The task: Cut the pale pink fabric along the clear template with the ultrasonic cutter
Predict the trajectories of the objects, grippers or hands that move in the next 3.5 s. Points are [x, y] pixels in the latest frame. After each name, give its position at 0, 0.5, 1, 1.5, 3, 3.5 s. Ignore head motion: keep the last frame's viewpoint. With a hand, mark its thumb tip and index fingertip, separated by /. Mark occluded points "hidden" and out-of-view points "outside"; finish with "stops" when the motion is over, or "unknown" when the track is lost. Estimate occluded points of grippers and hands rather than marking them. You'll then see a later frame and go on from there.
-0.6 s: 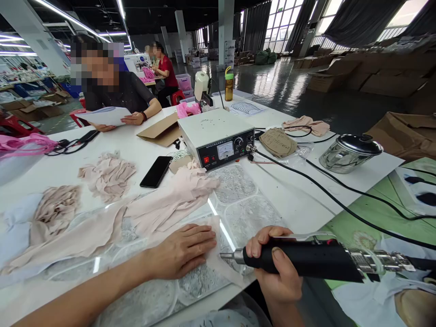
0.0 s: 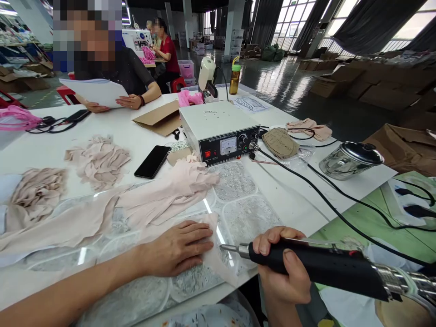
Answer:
black handheld ultrasonic cutter: [317, 264] [300, 255] [296, 255] [322, 274] [319, 290] [311, 290]
pale pink fabric piece: [210, 247] [204, 244] [203, 244] [190, 229] [183, 227] [179, 229]
left hand: [201, 260]/[213, 247] [201, 263]/[213, 248] [201, 259]/[213, 247] [198, 274]/[213, 263] [205, 279]/[215, 263] [207, 283]/[216, 266]
right hand: [286, 248]/[282, 239] [271, 239]/[270, 232] [265, 239]/[267, 237] [294, 258]/[287, 250] [299, 280]/[293, 272] [298, 282]/[292, 275]

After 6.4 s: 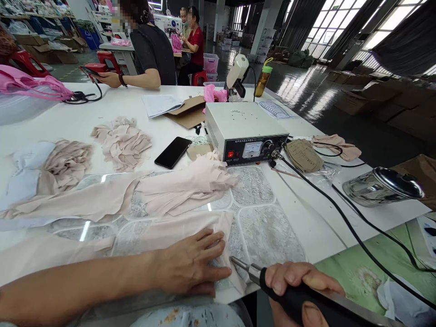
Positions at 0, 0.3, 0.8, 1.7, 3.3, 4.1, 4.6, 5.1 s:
black handheld ultrasonic cutter: [324, 307] [321, 303] [317, 300] [297, 280] hidden hidden hidden hidden
pale pink fabric piece: [187, 228] [187, 228] [186, 228] [185, 230] [209, 238] [149, 271] [35, 287] [60, 277]
left hand: [219, 295]/[229, 272] [218, 295]/[229, 273] [218, 296]/[229, 272] [217, 298]/[227, 273] [184, 233]/[183, 235] [117, 243]/[121, 251] outside/[18, 264] [18, 262]/[15, 275]
right hand: [310, 293]/[308, 289] [304, 286]/[305, 286] [304, 284]/[303, 280] [292, 269]/[291, 268] unknown

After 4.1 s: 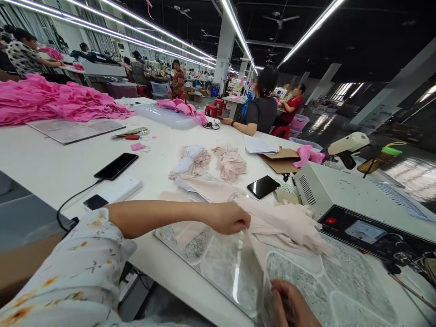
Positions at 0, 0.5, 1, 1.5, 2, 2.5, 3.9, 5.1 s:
pale pink fabric piece: [260, 263] [185, 217] [186, 220] [197, 221] [193, 229] [192, 233] [193, 226] [192, 227]
left hand: [239, 225]/[241, 233] [178, 193]/[180, 199] [174, 197]/[171, 203] [185, 237]/[185, 233] [190, 233]/[202, 235] [191, 230]/[203, 226] [193, 214]/[202, 217] [190, 212]/[191, 215]

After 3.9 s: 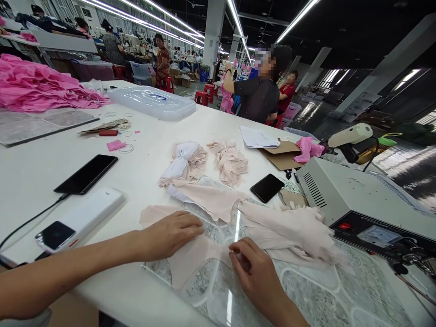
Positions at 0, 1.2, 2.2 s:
pale pink fabric piece: [194, 253] [192, 251] [207, 214]
pale pink fabric piece: [155, 216] [155, 216] [189, 220]
left hand: [193, 238]/[205, 238] [188, 231]/[189, 235] [196, 199]/[194, 203]
right hand: [232, 254]/[226, 251] [229, 259]/[231, 261] [243, 210]/[247, 218]

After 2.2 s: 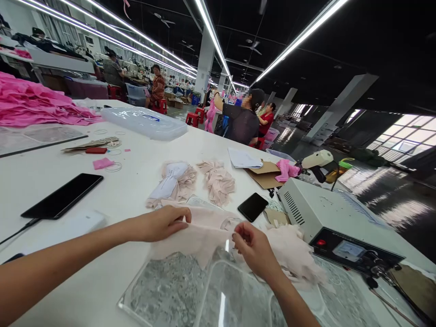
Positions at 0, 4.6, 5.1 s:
left hand: [186, 220]/[184, 225] outside outside

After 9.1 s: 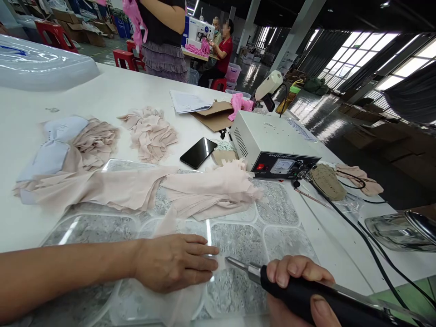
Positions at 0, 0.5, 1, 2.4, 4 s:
black handheld ultrasonic cutter: [324, 299] [321, 295] [323, 304] hidden outside
pale pink fabric piece: [189, 278] [190, 279] [190, 280] [206, 282] [236, 270]
left hand: [200, 282]/[213, 288] [201, 282]/[211, 284] [202, 282]/[210, 285] [205, 270]/[214, 263] [237, 283]/[249, 272]
right hand: [318, 288]/[307, 285] [312, 282]/[301, 285] [321, 300]/[309, 295] unknown

